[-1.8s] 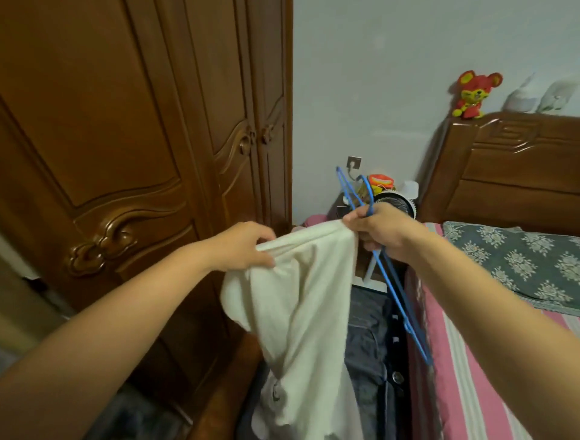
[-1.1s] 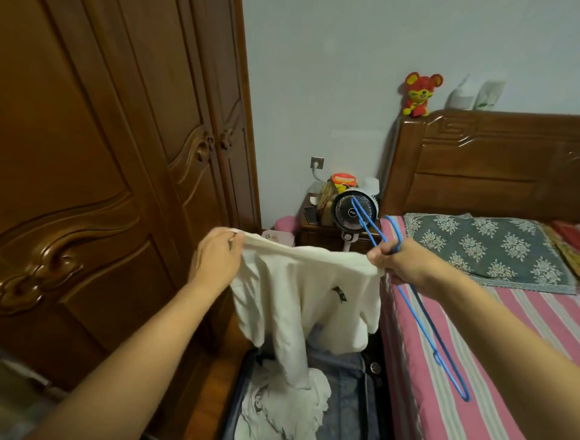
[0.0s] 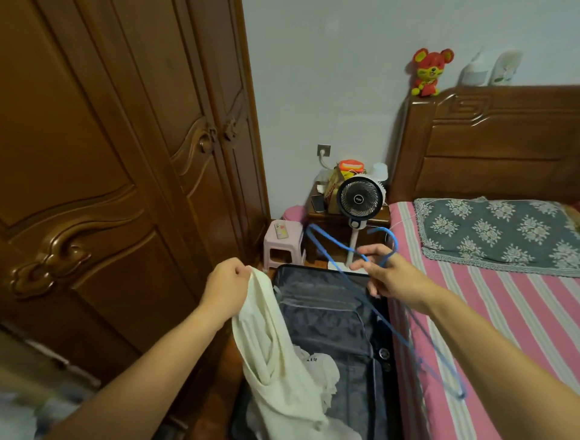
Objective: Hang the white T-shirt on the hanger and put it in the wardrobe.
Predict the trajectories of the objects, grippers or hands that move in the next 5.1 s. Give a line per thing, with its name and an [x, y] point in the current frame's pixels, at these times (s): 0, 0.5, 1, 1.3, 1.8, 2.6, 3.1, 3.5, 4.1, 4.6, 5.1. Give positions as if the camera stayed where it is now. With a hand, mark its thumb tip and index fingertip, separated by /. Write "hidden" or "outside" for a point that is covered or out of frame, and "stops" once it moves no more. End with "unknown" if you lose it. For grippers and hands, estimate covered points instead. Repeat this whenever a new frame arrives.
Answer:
white T-shirt with small black chest logo: [276, 363] [278, 352] [284, 315] [300, 339] [273, 358] [286, 339] [288, 330] [298, 333] [292, 360] [135, 395] outside
blue clothes hanger: [385, 304] [379, 311] [337, 278] [332, 275] [315, 255] [261, 272] [267, 285] [287, 270] [270, 275] [94, 309] outside
left hand: [244, 263]/[242, 281] [275, 260]/[270, 271] [299, 239]/[299, 230] [319, 247]/[308, 248] [293, 236]/[284, 260] [240, 257]/[239, 250] [245, 273]/[247, 266] [261, 245]/[265, 242] [211, 279]/[206, 284] [31, 288]/[40, 294] outside
right hand: [362, 263]/[359, 253] [370, 290]/[369, 294] [331, 250]/[338, 252] [331, 236]/[342, 238] [314, 303]/[315, 271] [401, 293]/[379, 293] [411, 266]/[399, 266] [359, 267]/[372, 269] [302, 244]/[309, 247] [185, 322]/[148, 270] outside

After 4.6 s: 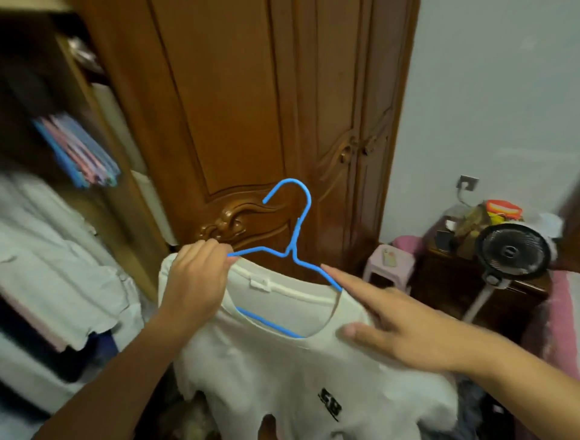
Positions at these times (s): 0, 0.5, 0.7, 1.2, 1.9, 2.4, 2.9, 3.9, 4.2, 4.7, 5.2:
white T-shirt with small black chest logo: [299, 377] [190, 290] [178, 272] [76, 225] [23, 173] outside [12, 208] outside outside hidden hidden
blue clothes hanger: [285, 286] [156, 219] [129, 205] [41, 180] outside outside outside outside outside hidden hidden
blue clothes hanger: hidden hidden hidden hidden hidden hidden hidden [25, 126] outside [247, 304] outside
left hand: [228, 248]/[226, 253] [139, 193]/[144, 194] [110, 178]/[106, 185] outside outside outside outside outside outside [209, 287]/[211, 280] outside
right hand: [340, 326]/[322, 265] [171, 218]/[166, 225] [164, 235]/[135, 182] [107, 211]/[66, 172] [68, 185]/[12, 145] [20, 153]/outside [25, 170]/[9, 143] [54, 142]/[54, 135] [43, 146]/[52, 150] [320, 331]/[313, 336] outside

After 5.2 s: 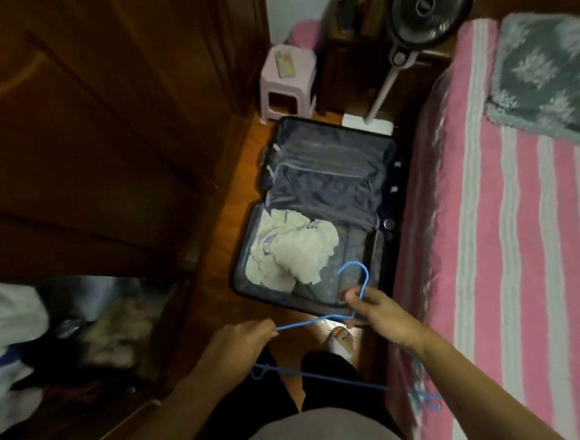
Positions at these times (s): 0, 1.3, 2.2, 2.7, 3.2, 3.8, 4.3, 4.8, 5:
white T-shirt with dark chest lettering: [304, 249] [312, 252] [256, 261] [284, 251] [390, 169] [323, 233] [303, 213] [283, 273] [260, 279]
blue clothes hanger: [340, 349] [365, 291] [391, 170] [457, 85] outside [491, 145] [427, 227] [543, 183] [510, 205]
left hand: [273, 339]/[264, 341] [297, 251]/[297, 253] unknown
right hand: [338, 295]/[341, 307] [375, 283]/[370, 279] [346, 178]/[343, 177] outside unknown

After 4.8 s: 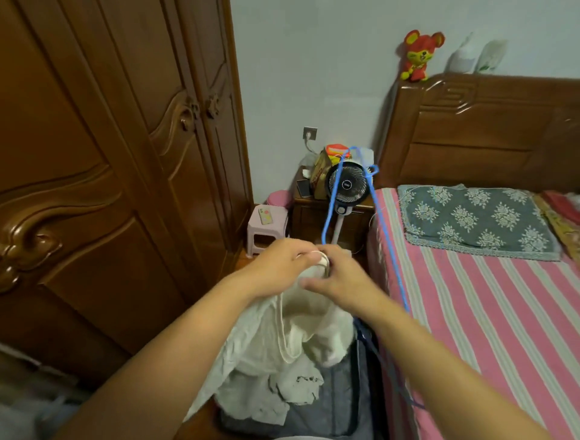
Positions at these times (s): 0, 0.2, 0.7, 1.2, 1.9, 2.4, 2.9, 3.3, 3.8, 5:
white T-shirt with dark chest lettering: [281, 331] [267, 339] [305, 349] [276, 340] [297, 327] [324, 284] [314, 290] [315, 299] [296, 320] [255, 320]
blue clothes hanger: [372, 249] [371, 262] [366, 264] [395, 326] [326, 299] [389, 261] [395, 259] [355, 247] [331, 223] [242, 249]
left hand: [318, 253]/[322, 265] [277, 266]/[293, 261] [214, 322]/[234, 285] [243, 292]/[271, 266] [306, 280]/[336, 270] [214, 176]/[230, 183] [254, 158]/[236, 182] [352, 210]/[330, 204] [316, 200]/[310, 210] [216, 226]/[218, 222]
right hand: [303, 281]/[306, 258] [317, 273]/[321, 267] [335, 284]/[338, 282] [390, 291]/[384, 280] [321, 273]/[327, 285] [408, 224]/[407, 234] [408, 228]/[405, 230] [375, 216]/[373, 222] [318, 285]/[321, 252] [290, 252]/[304, 249]

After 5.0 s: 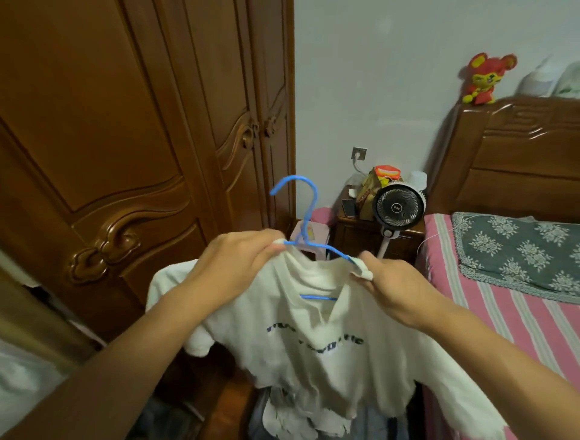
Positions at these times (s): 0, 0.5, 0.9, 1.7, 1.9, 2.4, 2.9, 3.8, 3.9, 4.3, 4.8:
white T-shirt with dark chest lettering: [313, 340] [282, 332] [282, 343] [264, 428] [237, 433] [202, 432] [62, 381] outside outside outside outside
blue clothes hanger: [304, 268] [260, 270] [266, 279] [202, 341] [173, 326] [83, 346] outside outside outside outside outside
left hand: [284, 243]/[283, 239] [241, 256]/[231, 262] [241, 258]/[232, 254] [127, 291]/[116, 297] [27, 331]/[9, 346] [25, 300]/[28, 308] outside outside outside outside outside
right hand: [350, 275]/[363, 274] [337, 237]/[342, 243] [392, 254]/[387, 265] [249, 278]/[263, 268] [239, 257]/[252, 250] [218, 332]/[152, 294] [106, 321]/outside outside outside outside outside

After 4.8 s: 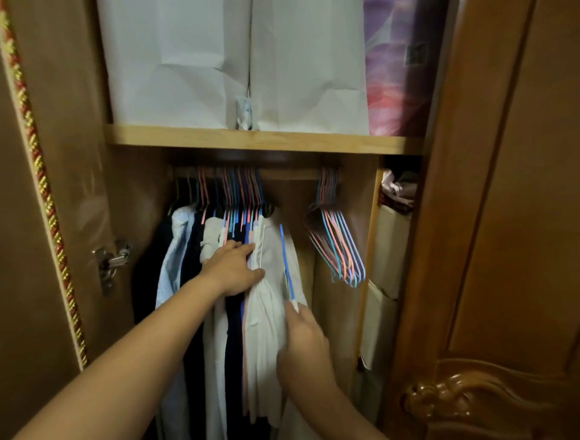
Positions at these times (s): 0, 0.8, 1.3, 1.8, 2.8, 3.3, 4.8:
white T-shirt with dark chest lettering: [297, 336] [319, 299] [289, 305] [283, 314] [287, 320] [287, 320] hidden
blue clothes hanger: [286, 263] [301, 209] [255, 211] [254, 205] [254, 205] [254, 205] hidden
turquoise clothes hanger: [333, 249] [333, 249] [333, 249] [333, 249] [323, 233] [316, 235] hidden
left hand: [265, 269]/[251, 239] [260, 268]/[247, 238] [239, 254]/[244, 237] [236, 266]/[225, 265] [269, 273]/[266, 250] [253, 276]/[252, 250] unknown
right hand: [293, 342]/[285, 297] [312, 237]/[308, 226] [260, 256]/[249, 243] [243, 241]/[260, 239] [333, 256]/[332, 252] [344, 247]/[342, 239] unknown

